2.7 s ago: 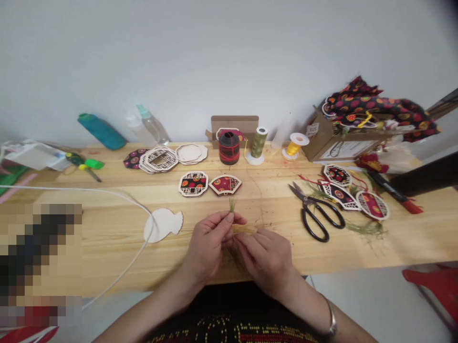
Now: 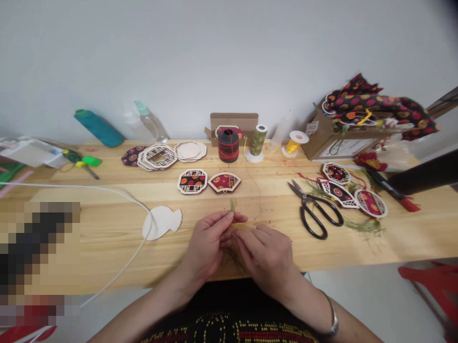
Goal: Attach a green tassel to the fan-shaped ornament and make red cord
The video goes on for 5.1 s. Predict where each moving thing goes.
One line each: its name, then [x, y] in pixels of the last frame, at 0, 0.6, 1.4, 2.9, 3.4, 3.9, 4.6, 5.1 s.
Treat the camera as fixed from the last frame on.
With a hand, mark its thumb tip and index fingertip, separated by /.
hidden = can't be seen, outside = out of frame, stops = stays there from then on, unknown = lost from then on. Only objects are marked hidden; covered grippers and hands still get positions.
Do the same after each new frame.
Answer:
green thread tassel: [233, 218] [234, 219] [244, 224] [266, 211] [249, 231] [236, 230] [233, 222] [230, 234]
left hand: [236, 212]/[244, 219] [236, 212]/[244, 220] [245, 224]/[247, 238] [251, 238]/[262, 260] [256, 236]/[251, 253] [241, 218]/[243, 226] [238, 218]/[238, 224] [237, 219]/[240, 226]
right hand: [239, 237]/[240, 247] [239, 239]/[240, 249] [245, 226]/[247, 235] [273, 198]/[274, 204] [258, 254]/[249, 263] [242, 297]/[241, 307] [306, 222]/[297, 211] [319, 223]/[317, 202]

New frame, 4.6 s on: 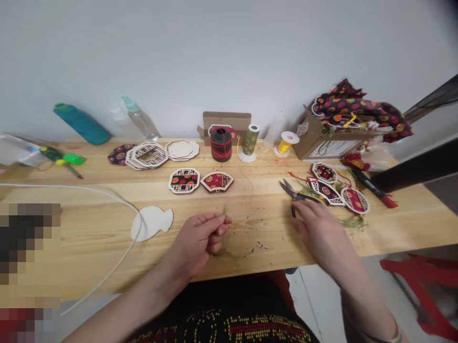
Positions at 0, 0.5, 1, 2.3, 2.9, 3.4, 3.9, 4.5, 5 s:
green thread tassel: [225, 221] [222, 233] [220, 235] [208, 233] [216, 227] [211, 229] [243, 222] [235, 192] [237, 195]
black scissors: [298, 198] [302, 203] [281, 252] [298, 217] [317, 202] stops
left hand: [230, 217]/[230, 223] [229, 218]/[232, 225] [228, 216]/[231, 222] [191, 199]/[217, 206] [196, 192]/[227, 200] [183, 192]/[216, 197] [181, 187]/[194, 181] [238, 186]/[239, 203] [239, 193]/[241, 201]
right hand: [296, 219]/[288, 209] [308, 220]/[307, 200] [275, 271]/[274, 260] [294, 225]/[305, 231] [231, 243]/[222, 212] [223, 242]/[218, 238] [254, 221]/[253, 229] [239, 192]/[238, 201] [240, 191]/[241, 198]

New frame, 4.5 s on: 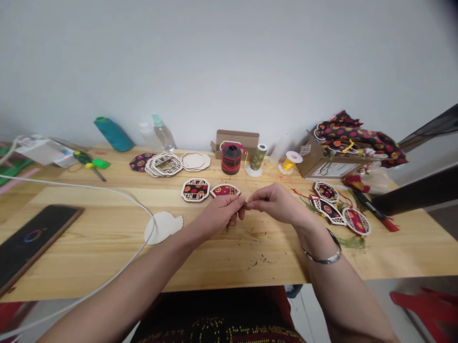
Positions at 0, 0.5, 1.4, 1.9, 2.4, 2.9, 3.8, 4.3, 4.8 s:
green thread tassel: [244, 204] [245, 206] [233, 197] [237, 201] [236, 209] [238, 212] [238, 212] [239, 211] [242, 208]
left hand: [247, 198]/[247, 214] [247, 205]/[248, 212] [236, 195]/[236, 199] [245, 206]/[243, 213] [245, 208]/[243, 216] [243, 209]/[244, 219] [237, 214]/[241, 222] [236, 212]/[239, 216] [240, 208]/[244, 213]
right hand: [248, 204]/[246, 212] [248, 203]/[248, 210] [318, 225]/[317, 224] [241, 200]/[230, 197] [244, 210]/[237, 214] [249, 210]/[243, 217] [244, 209]/[243, 217] [247, 211]/[243, 218] [244, 208]/[243, 211]

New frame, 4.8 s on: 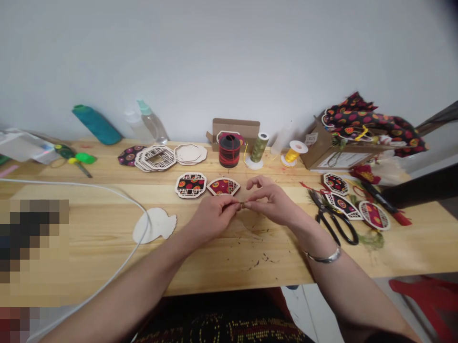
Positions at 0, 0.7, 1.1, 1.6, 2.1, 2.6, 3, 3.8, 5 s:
green thread tassel: [242, 205] [242, 207] [240, 205] [241, 205] [241, 205] [236, 213] [235, 215] [235, 207] [249, 205]
left hand: [239, 205]/[244, 210] [241, 205]/[237, 214] [242, 206]/[240, 215] [242, 205]/[242, 212] [240, 204]/[242, 212] [240, 205]/[242, 209] [242, 205]/[244, 209] [237, 202]/[239, 205] [224, 184]/[227, 177]
right hand: [244, 204]/[242, 208] [247, 203]/[244, 209] [247, 201]/[246, 211] [247, 200]/[245, 209] [245, 203]/[242, 206] [246, 203]/[249, 208] [249, 199]/[251, 201] [250, 196]/[253, 197] [254, 206]/[254, 209]

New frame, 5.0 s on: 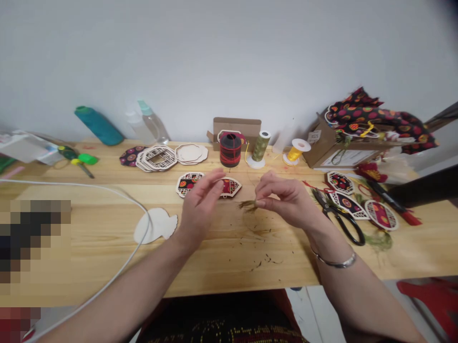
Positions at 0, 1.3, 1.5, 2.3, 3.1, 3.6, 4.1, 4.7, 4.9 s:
green thread tassel: [250, 205] [245, 209] [245, 209] [247, 207] [246, 203] [242, 197] [243, 199] stops
left hand: [224, 183]/[228, 176] [248, 200]/[248, 215] [249, 201]/[249, 215] [248, 206]/[246, 216] [246, 204]/[248, 210] [244, 199]/[247, 204] [246, 199]/[246, 208] stops
right hand: [255, 205]/[256, 208] [248, 208]/[248, 209] [249, 206]/[249, 208] [250, 203]/[252, 210] [250, 197]/[251, 200] [252, 187]/[245, 190] [245, 202]/[242, 199] [249, 199]/[247, 200] [248, 199]/[246, 200]

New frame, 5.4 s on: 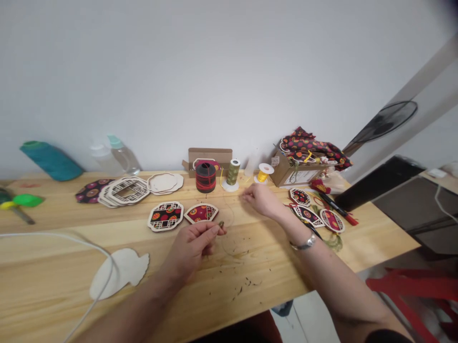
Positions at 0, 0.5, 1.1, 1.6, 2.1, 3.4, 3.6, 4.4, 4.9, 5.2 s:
black scissors: [297, 229] [297, 229] [297, 229] [297, 229] [297, 229] [297, 229] [297, 229] [296, 231] [255, 259] [239, 251]
thin yellow thread: hidden hidden hidden [244, 204] [223, 236] [219, 242] [219, 238] [216, 236] [216, 232] [218, 226]
right hand: [243, 198]/[241, 202] [233, 194]/[231, 195] [273, 210]/[271, 211] [250, 205]/[247, 207] [234, 223]/[230, 227] [248, 221]/[244, 216] [292, 224]/[295, 224] [305, 242]/[305, 232] [266, 249]/[254, 265] [247, 234]/[242, 260]

